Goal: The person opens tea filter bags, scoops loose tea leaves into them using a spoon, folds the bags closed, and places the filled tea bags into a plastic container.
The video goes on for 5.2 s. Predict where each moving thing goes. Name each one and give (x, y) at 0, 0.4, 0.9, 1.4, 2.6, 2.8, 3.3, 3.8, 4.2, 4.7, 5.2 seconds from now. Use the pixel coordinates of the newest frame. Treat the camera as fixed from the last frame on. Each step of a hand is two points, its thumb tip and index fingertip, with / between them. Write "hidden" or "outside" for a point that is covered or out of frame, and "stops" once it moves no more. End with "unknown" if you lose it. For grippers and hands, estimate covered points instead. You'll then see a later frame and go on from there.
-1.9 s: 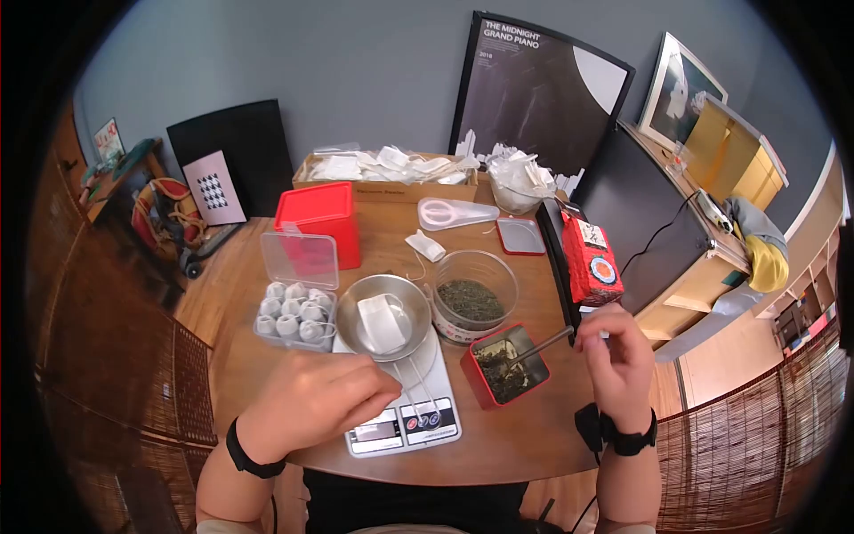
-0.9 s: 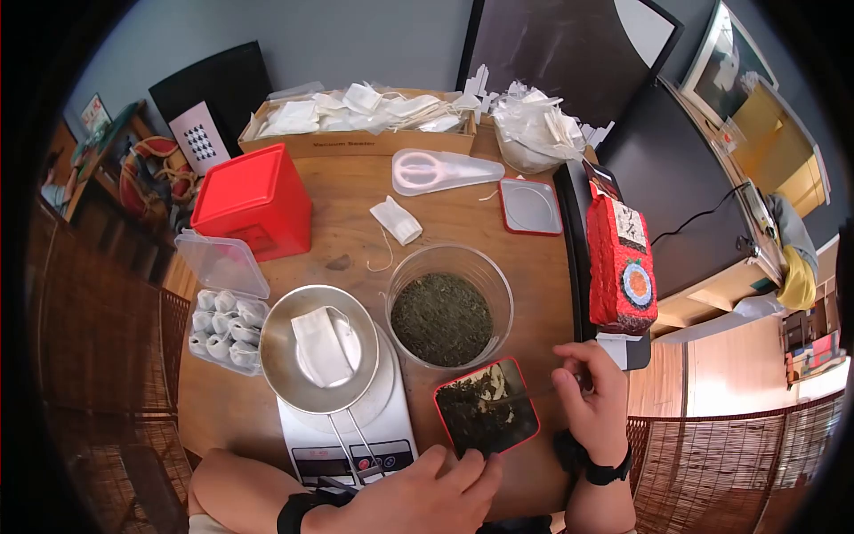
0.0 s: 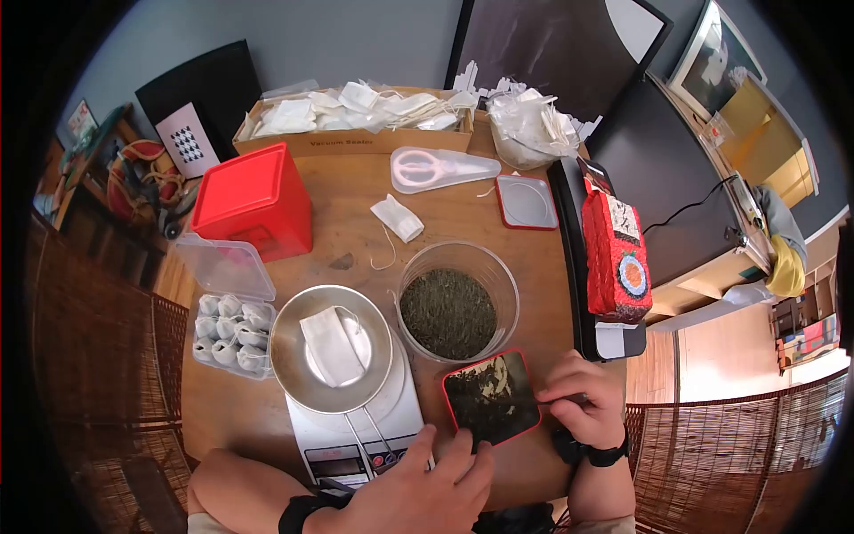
metal spoon: (518, 399) (520, 398) (514, 394) (521, 405) (532, 395) (529, 391) (542, 388) (548, 392) (547, 395) (544, 390) (531, 384)
white tea filter bag: (331, 347) (331, 347) (331, 347) (331, 347) (331, 347) (331, 347) (339, 357) (334, 342) (340, 346) (354, 369) (442, 500)
left hand: (467, 506)/(472, 468) (458, 490)/(468, 454) (454, 483)/(463, 448) (458, 485)/(461, 453) (453, 483)/(462, 447) (449, 490)/(463, 442) (328, 348)/(329, 338) (310, 342)/(294, 335) (319, 335)/(309, 334) (339, 392)/(336, 388) (415, 507)/(417, 502)
right hand: (540, 414)/(538, 396) (540, 422)/(538, 405) (534, 431)/(530, 414) (539, 424)/(536, 405) (560, 417)/(555, 400) (561, 407)/(558, 392) (563, 388)/(562, 380) (565, 388)/(566, 383) (565, 389)/(565, 385) (557, 392)/(563, 382) (553, 388)/(558, 375)

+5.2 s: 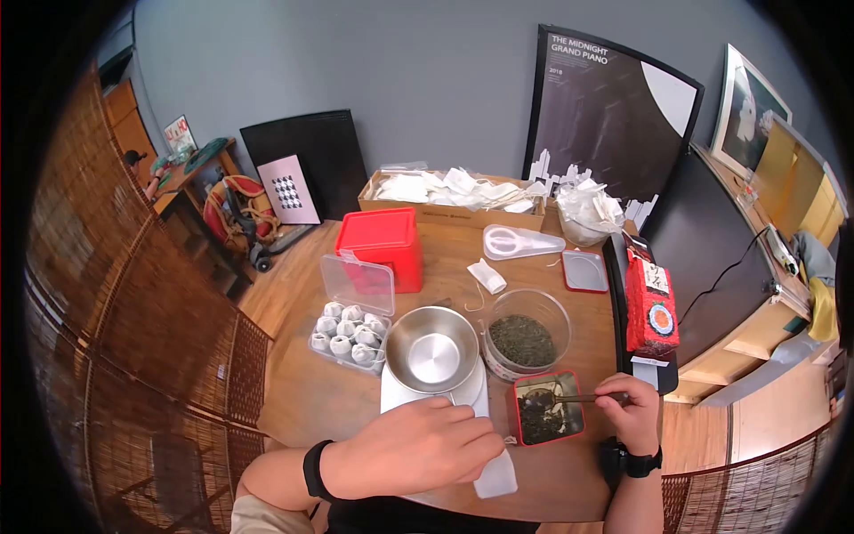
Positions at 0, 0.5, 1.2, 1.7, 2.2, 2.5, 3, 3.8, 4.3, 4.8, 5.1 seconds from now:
metal spoon: (576, 398) (580, 395) (575, 389) (580, 390) (577, 390) (578, 390) (576, 390) (581, 389) (589, 383) (567, 390) (580, 384)
white tea filter bag: (495, 474) (557, 443) hidden hidden hidden hidden hidden hidden (543, 410) (534, 423) (529, 431)
left hand: (477, 461)/(481, 450) (532, 427)/(555, 415) unknown
right hand: (593, 402)/(597, 391) (593, 400)/(598, 385) (602, 389)/(599, 382) (609, 383)/(601, 381) (612, 382)/(600, 381) (616, 381)/(601, 382) (619, 382)/(599, 382) (608, 383)/(604, 372) (595, 403)/(602, 385) (550, 428)/(554, 410) (547, 441)/(546, 431)

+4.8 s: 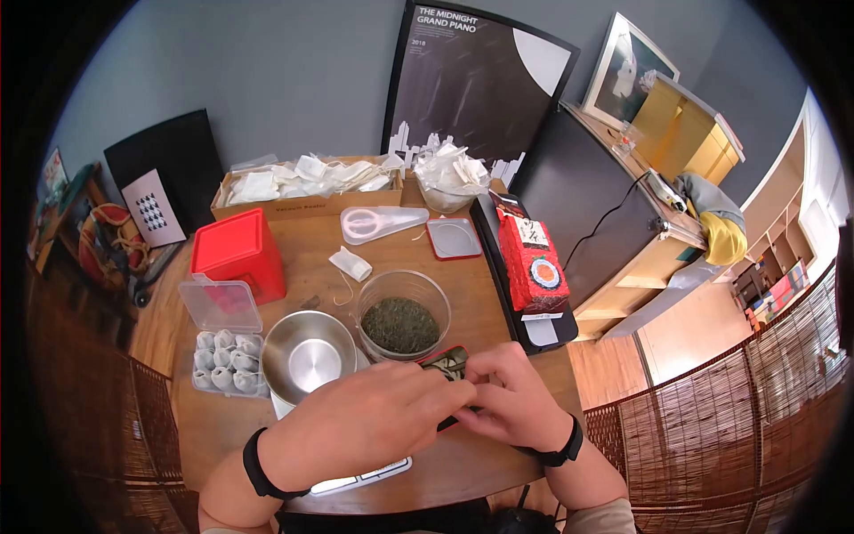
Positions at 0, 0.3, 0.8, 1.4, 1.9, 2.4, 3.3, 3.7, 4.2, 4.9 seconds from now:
metal spoon: (460, 370) (472, 362) (460, 365) (474, 365) (468, 371) (473, 376) (469, 371) (484, 360) (498, 332) (515, 328)
white tea filter bag: (436, 412) (432, 423) (430, 411) (416, 395) (401, 383) (425, 421) (410, 384) (411, 387) (413, 397) (424, 424)
square red tea tin: (447, 374) (447, 374) (447, 374) (447, 374) (447, 374) (447, 374) (455, 382) (467, 375) (485, 337) (490, 335)
round clear container of tea leaves: (402, 318) (402, 318) (402, 318) (402, 318) (402, 318) (402, 318) (402, 318) (401, 321) (409, 334) (424, 364)
left hand: (431, 420)/(459, 395) (450, 447)/(459, 381) (423, 432)/(420, 400) (412, 407)/(404, 385) (396, 397)/(392, 376) (407, 436)/(409, 412) (388, 401)/(399, 376) (393, 402)/(399, 376) (396, 410)/(396, 387) (404, 437)/(408, 413)
right hand: (455, 412)/(452, 394) (456, 427)/(451, 420) (461, 418)/(460, 397) (494, 367)/(498, 346) (486, 380)/(483, 367) (487, 389)/(482, 370) (486, 375)/(475, 363) (500, 357)/(491, 353) (513, 337)/(508, 334) (539, 327)/(526, 326)

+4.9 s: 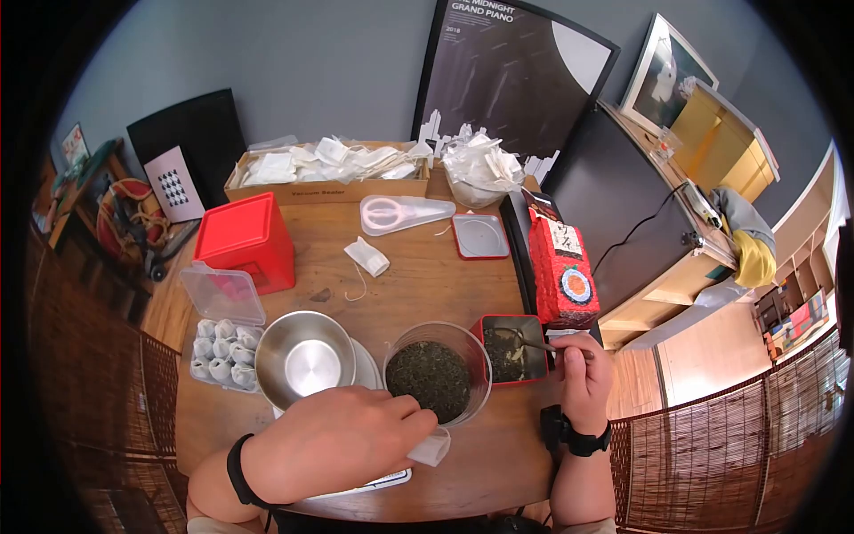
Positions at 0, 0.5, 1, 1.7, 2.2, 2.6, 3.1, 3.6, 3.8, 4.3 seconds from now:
metal spoon: (539, 344) (562, 339) (490, 383) (466, 388) (454, 392) (458, 396) (472, 400) (473, 401) (466, 396) (474, 388)
white tea filter bag: (427, 447) (430, 454) (393, 426) (350, 420) (379, 447) (382, 447) (378, 441) stops
left hand: (403, 458)/(410, 433) (402, 470)/(409, 439) (382, 440)/(391, 406) (350, 434)/(355, 402) (376, 466)/(380, 428) (381, 467)/(383, 427) (374, 463)/(379, 421) stops
right hand: (565, 347)/(551, 343) (596, 350)/(588, 342) (521, 399)/(519, 385) (497, 397)/(491, 387) (487, 407)/(478, 392) (493, 410)/(484, 398) (504, 405)/(497, 397) (505, 407)/(499, 398) (499, 407)/(492, 399) (503, 395)/(498, 385)

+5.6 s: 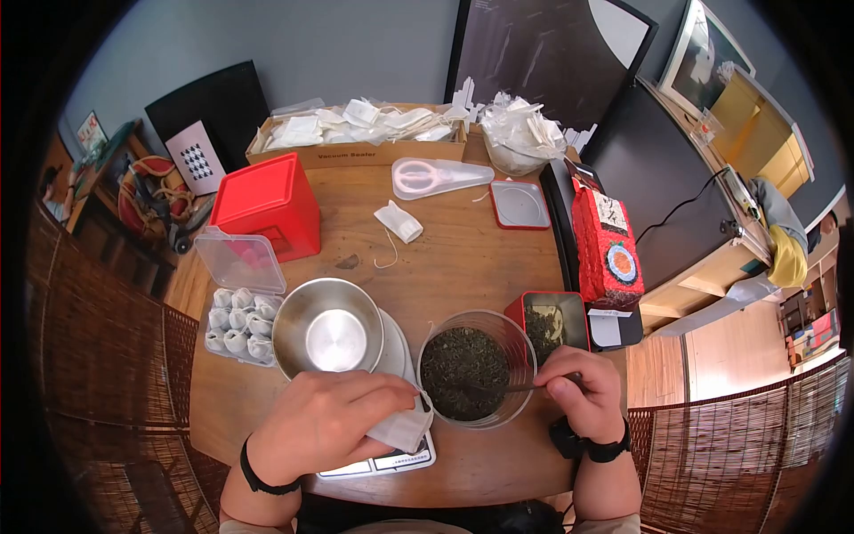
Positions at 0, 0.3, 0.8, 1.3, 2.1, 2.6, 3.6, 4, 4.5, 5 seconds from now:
metal spoon: (514, 388) (512, 385) (517, 387) (527, 365) (510, 385) (508, 387) (507, 372) (513, 365) (537, 349) (559, 349)
white tea filter bag: (402, 426) (401, 425) (402, 424) (400, 422) (400, 421) (397, 415) (390, 396) (389, 392) (395, 392) (405, 395)
left hand: (399, 448)/(402, 404) (401, 449)/(403, 401) (394, 446)/(410, 396) (390, 442)/(412, 395) (400, 447)/(404, 400) (404, 446)/(407, 387) (399, 432)/(404, 361) (396, 420)/(400, 361) (402, 414)/(400, 367) (409, 409)/(411, 373)
right hand: (546, 385)/(537, 380) (548, 375)/(535, 375) (549, 371)/(535, 370) (564, 356)/(552, 352) (534, 393)/(529, 376) (541, 391)/(527, 380) (568, 352)/(538, 355) (582, 339)/(551, 342) (614, 330)/(581, 333) (640, 334)/(606, 337)

